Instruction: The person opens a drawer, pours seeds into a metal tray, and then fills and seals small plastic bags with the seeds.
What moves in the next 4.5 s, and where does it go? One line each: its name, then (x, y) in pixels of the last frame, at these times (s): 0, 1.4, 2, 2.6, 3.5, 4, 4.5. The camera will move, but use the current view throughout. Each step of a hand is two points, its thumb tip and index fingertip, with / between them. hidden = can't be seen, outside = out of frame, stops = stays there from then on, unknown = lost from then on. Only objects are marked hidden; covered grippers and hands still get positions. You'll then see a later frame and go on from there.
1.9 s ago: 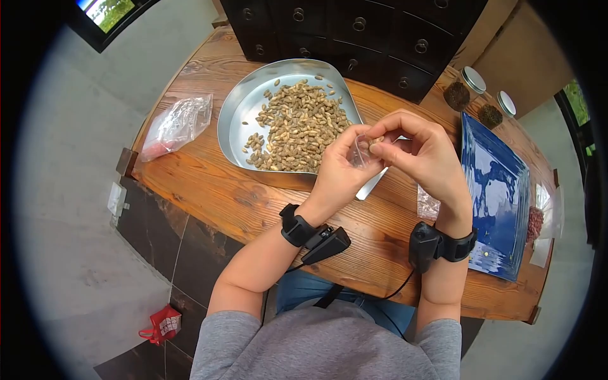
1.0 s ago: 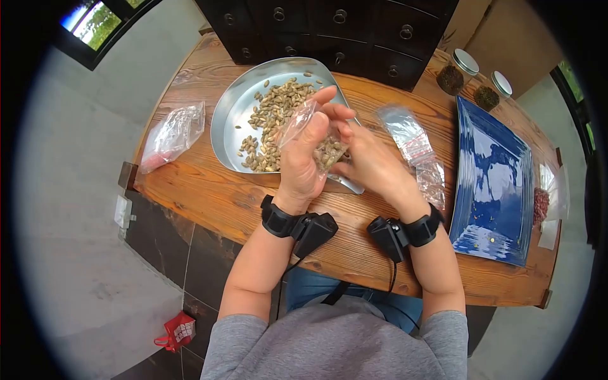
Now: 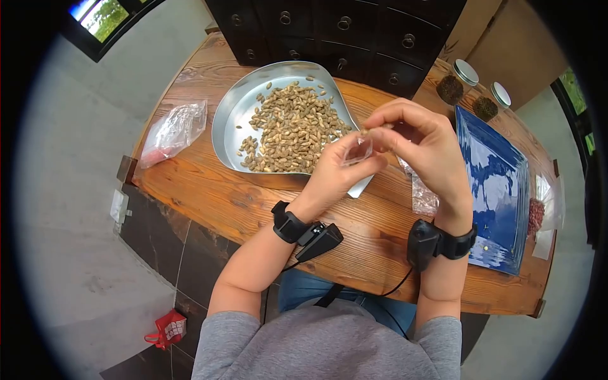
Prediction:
small clear zip bag: (358, 150) hidden (383, 163) (403, 192) (400, 188) (405, 199) (410, 191)
left hand: (383, 159)/(383, 144) (394, 193)/(393, 152) (373, 147)/(378, 142) (398, 182)/(404, 173) (404, 166)/(408, 165) (422, 187)/(427, 176) (421, 220)/(421, 195)
right hand: (379, 130)/(372, 121) (371, 177)/(374, 166) (415, 146)/(406, 142) (423, 171)/(423, 169) (421, 175)/(420, 173) (421, 181)/(419, 177) (408, 167)/(403, 150)

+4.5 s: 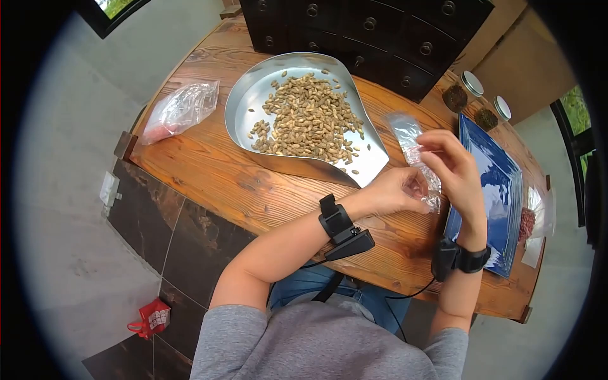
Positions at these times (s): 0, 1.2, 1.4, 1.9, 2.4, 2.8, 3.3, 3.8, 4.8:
small clear zip bag: (418, 185) (404, 161) (399, 161) (402, 169) (394, 163) (391, 167) (386, 162) (409, 155) (443, 133)
left hand: (428, 213)/(427, 190) (421, 172)/(415, 149) (423, 171)/(416, 153) (423, 168)/(422, 139) (412, 143)/(417, 145) (411, 144)/(414, 144) (404, 140)/(403, 140) (391, 123)/(406, 129) (422, 179)/(425, 182)
right hand: (422, 160)/(417, 145) (406, 136)/(407, 132) (417, 155)/(416, 148) (426, 158)/(422, 145) (432, 152)/(430, 145) (427, 150)/(425, 149) (425, 150)/(427, 154) (452, 148)/(452, 149) (478, 135)/(477, 129)

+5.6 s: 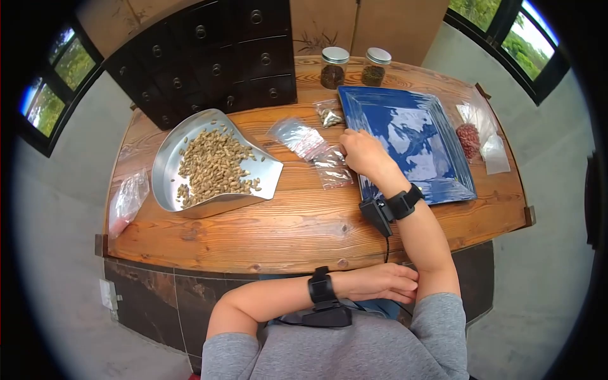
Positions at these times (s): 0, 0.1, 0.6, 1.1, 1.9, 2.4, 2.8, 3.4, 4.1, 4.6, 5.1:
small clear zip bag: hidden hidden hidden hidden (323, 164) (310, 173) (310, 175) (302, 170) (297, 177) (293, 176) (304, 178)
stack of empty zip bags: (297, 138) (297, 138) (297, 138) (291, 143) (305, 158) stops
left hand: (415, 283)/(421, 280) (422, 281)/(429, 277) (421, 282)/(422, 283) (405, 287)/(402, 282) (319, 188)/(323, 189) (299, 164)/(301, 164) (297, 164)/(307, 168) (297, 172)/(293, 157) (313, 188)/(307, 154) (310, 181)/(305, 169) (305, 180)/(309, 169)
right hand: (352, 149)/(346, 151) (352, 149)/(348, 151) (339, 146)/(333, 140) (307, 169)/(289, 156) (317, 150)/(317, 147) (308, 161)/(309, 163) (306, 172)/(311, 171) (312, 166)/(310, 162) (315, 176)/(296, 167) (306, 176)/(296, 169) (238, 179)/(217, 168)

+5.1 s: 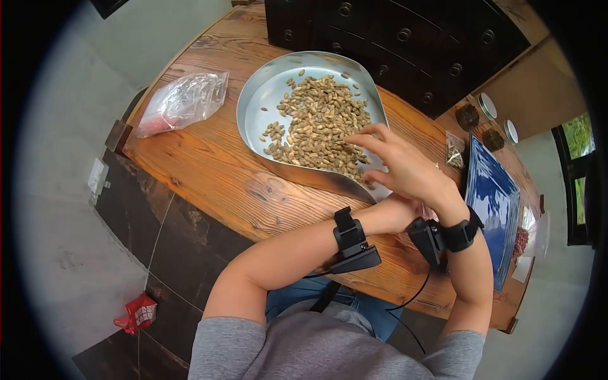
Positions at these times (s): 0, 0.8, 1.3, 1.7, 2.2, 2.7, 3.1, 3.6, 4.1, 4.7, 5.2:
small clear zip bag: (425, 209) (412, 211) (294, 211) (300, 215) (336, 196) (411, 147) (424, 193) (422, 199) (422, 187) (395, 150) (392, 151)
metal scoop tray: (309, 121) (314, 119) (319, 123) (342, 154) (359, 147) (367, 146) stops
left hand: (427, 213)/(432, 204) (422, 215)/(419, 212) (317, 191)/(319, 189) (323, 197)/(324, 196) (363, 184)/(361, 177) (439, 165)/(432, 138) (436, 209)/(445, 177) (439, 224)/(444, 188) (435, 201)/(436, 174) (423, 162)/(411, 148) (416, 163)/(411, 146)
right hand: (374, 172)/(358, 143) (388, 139)/(390, 127) (398, 152)/(397, 147) (409, 206)/(415, 187) (421, 200)/(429, 178) (434, 182)/(433, 166) (441, 200)/(440, 191) (437, 211)/(437, 206) (438, 200)/(435, 185) (393, 207)/(392, 183) (413, 175)/(409, 163)

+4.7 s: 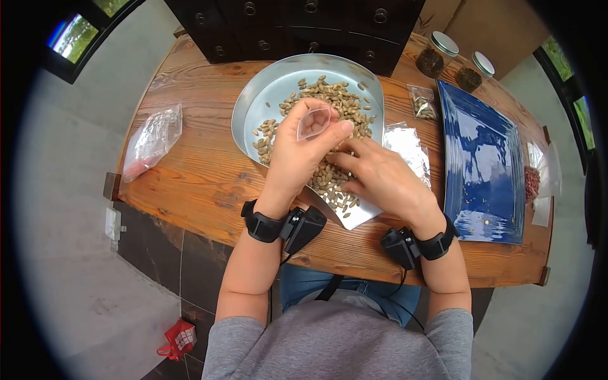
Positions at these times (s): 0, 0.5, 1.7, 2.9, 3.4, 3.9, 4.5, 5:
small clear zip bag: (314, 124) (320, 126) (358, 166) (316, 125) (330, 131) (358, 163) (354, 157) (351, 161)
left hand: (351, 126)/(336, 116) (350, 130)/(341, 113) (384, 183)/(385, 160) (354, 134)/(340, 95) (364, 142)/(352, 114) (382, 174)/(380, 148) (384, 172)/(381, 138) (384, 177)/(386, 134)
right hand: (351, 182)/(340, 158) (357, 142)/(350, 132) (375, 166)/(362, 152) (352, 163)/(337, 150) (372, 139)/(366, 129) (373, 159)/(364, 147) (373, 156)/(365, 144) (377, 169)/(360, 163)

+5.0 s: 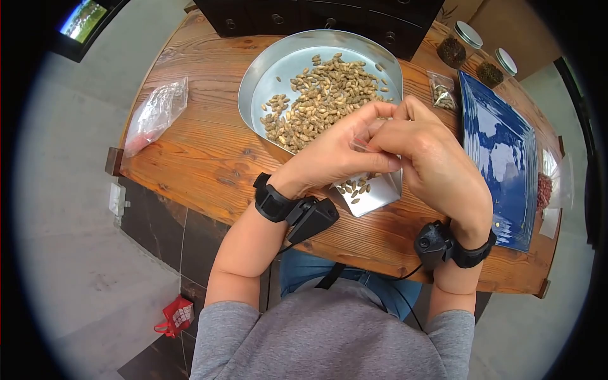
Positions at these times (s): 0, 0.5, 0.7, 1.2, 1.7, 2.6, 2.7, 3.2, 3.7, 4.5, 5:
small clear zip bag: (366, 142) (324, 114) (313, 111) (342, 110) (367, 142) (322, 118) (323, 118) (351, 123) (365, 148) (360, 159) (375, 128)
left hand: (401, 164)/(406, 117) (342, 85)/(342, 68) (318, 70)/(327, 60) (381, 118)/(374, 96) (395, 167)/(400, 142) (342, 84)/(338, 79) (348, 85)/(342, 80) (394, 138)/(387, 118) (401, 174)/(405, 140) (405, 156)/(393, 103) (373, 104)/(377, 80)
right hand: (394, 154)/(375, 145) (374, 167)/(357, 135) (354, 164)/(341, 143) (389, 114)/(384, 100) (387, 144)/(377, 126) (359, 146)/(350, 142) (360, 138)/(354, 133) (393, 104)/(384, 95) (386, 147)/(375, 133) (362, 161)/(372, 138) (412, 126)/(407, 116)

